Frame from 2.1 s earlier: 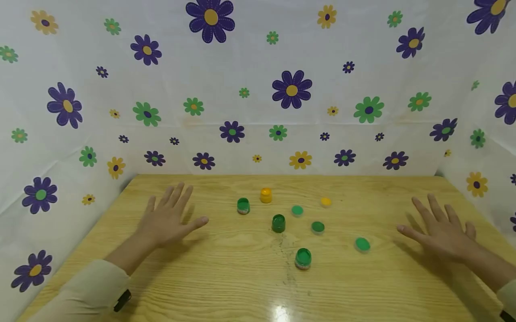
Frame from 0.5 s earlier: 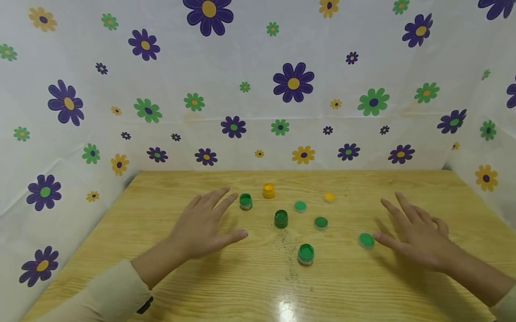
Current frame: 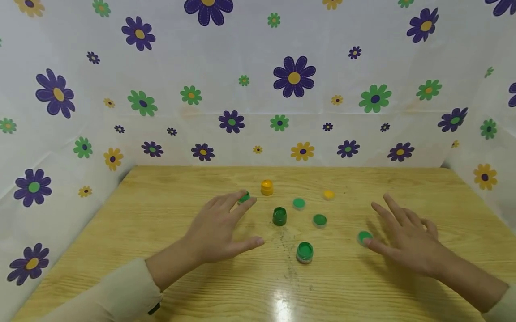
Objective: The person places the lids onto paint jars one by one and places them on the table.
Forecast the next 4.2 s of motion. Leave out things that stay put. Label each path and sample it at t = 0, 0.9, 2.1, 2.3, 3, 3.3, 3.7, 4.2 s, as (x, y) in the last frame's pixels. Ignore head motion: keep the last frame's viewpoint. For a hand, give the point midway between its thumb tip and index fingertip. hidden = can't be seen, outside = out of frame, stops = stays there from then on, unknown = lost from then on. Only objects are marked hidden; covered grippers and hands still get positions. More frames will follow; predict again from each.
small green paint jar: (305, 252) (305, 252) (305, 252) (304, 252) (297, 249) (292, 247) stops
green paint jar lid: (364, 237) (364, 237) (366, 238) (365, 238) (364, 239) (350, 238) (330, 243) (305, 241)
left hand: (251, 214) (276, 235) (296, 249) (295, 251) (284, 250) (281, 248) stops
right hand: (353, 217) (343, 222) (352, 238) (352, 238) (348, 237) (337, 237) (318, 242) (295, 240)

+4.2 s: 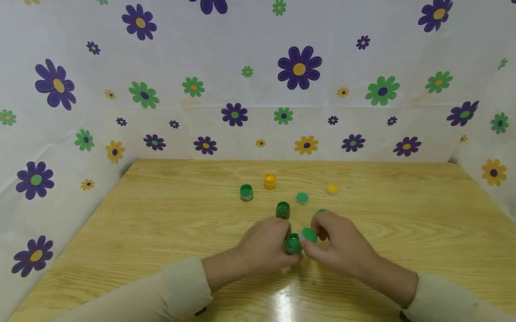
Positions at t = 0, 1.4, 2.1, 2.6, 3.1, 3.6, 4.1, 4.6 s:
green paint jar lid: (309, 235) (302, 227) (304, 225) (298, 233) (295, 235) stops
left hand: (282, 245) (279, 233) (278, 233) (280, 238) (281, 238) (282, 239) stops
right hand: (298, 234) (293, 226) (294, 224) (290, 231) (286, 235) stops

